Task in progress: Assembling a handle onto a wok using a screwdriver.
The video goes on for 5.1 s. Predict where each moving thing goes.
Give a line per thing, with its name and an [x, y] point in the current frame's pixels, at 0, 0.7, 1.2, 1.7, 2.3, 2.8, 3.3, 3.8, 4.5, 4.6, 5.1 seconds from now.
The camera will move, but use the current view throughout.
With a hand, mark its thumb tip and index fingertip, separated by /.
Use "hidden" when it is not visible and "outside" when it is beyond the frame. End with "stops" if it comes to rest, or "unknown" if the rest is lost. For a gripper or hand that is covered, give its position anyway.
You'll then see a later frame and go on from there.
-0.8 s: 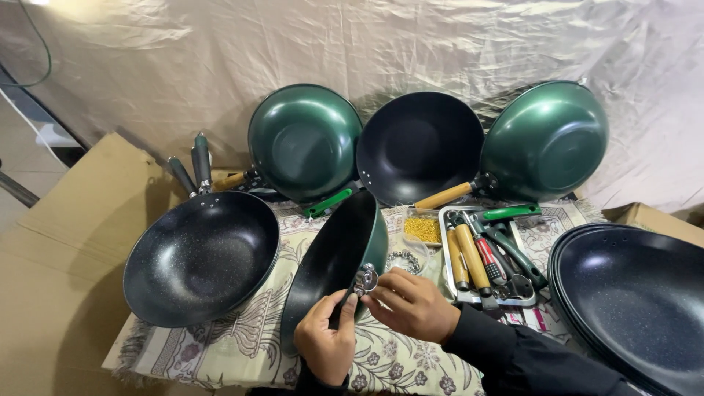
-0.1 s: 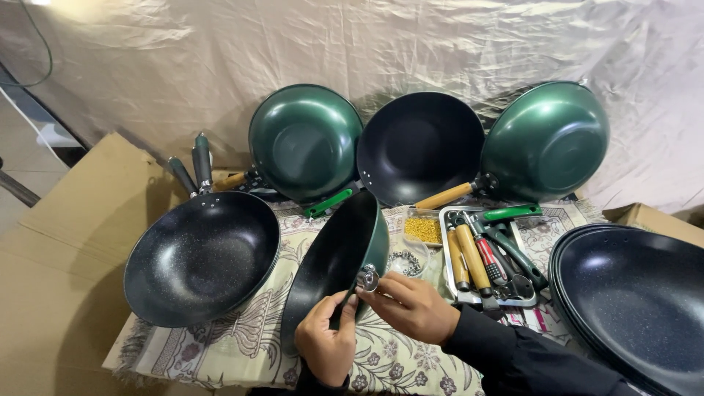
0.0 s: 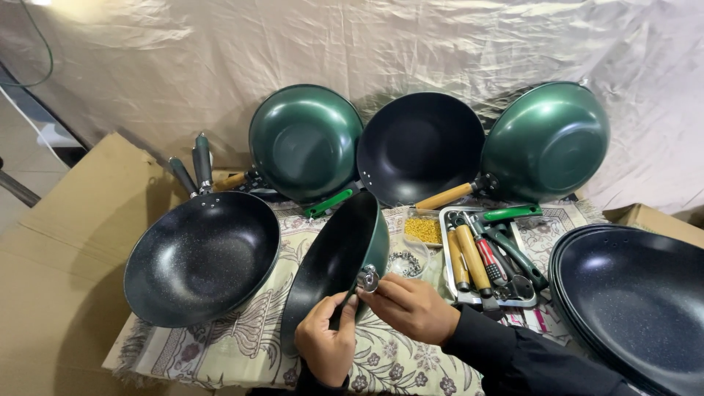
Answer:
right hand: [369, 302]/[362, 288] [370, 301]/[365, 291] [365, 302]/[358, 292] [365, 300]/[369, 290] [366, 297]/[369, 292] [370, 300]/[365, 291] [364, 298]/[381, 303] [377, 297]/[359, 289] [365, 303]/[374, 287] [386, 270]/[388, 262] [413, 266]/[422, 253]

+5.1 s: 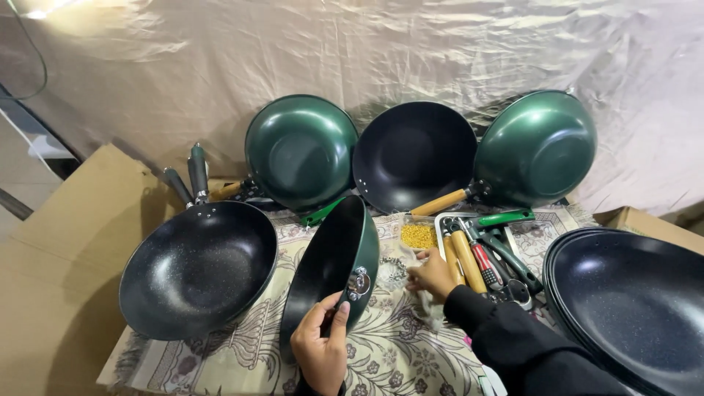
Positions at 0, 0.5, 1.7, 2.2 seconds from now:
green wok with black interior and metal handle bracket: [330, 276] [330, 277] [365, 287] [370, 311]
small clear round tub of screws: [394, 270] hidden [377, 213] [377, 213]
left hand: [343, 305]/[343, 296] [345, 307]/[344, 300] [445, 315]/[438, 288] [397, 249]/[394, 222]
right hand: [410, 271]/[419, 258] [385, 255]/[387, 240] [432, 283]/[443, 282] [427, 278]/[438, 276]

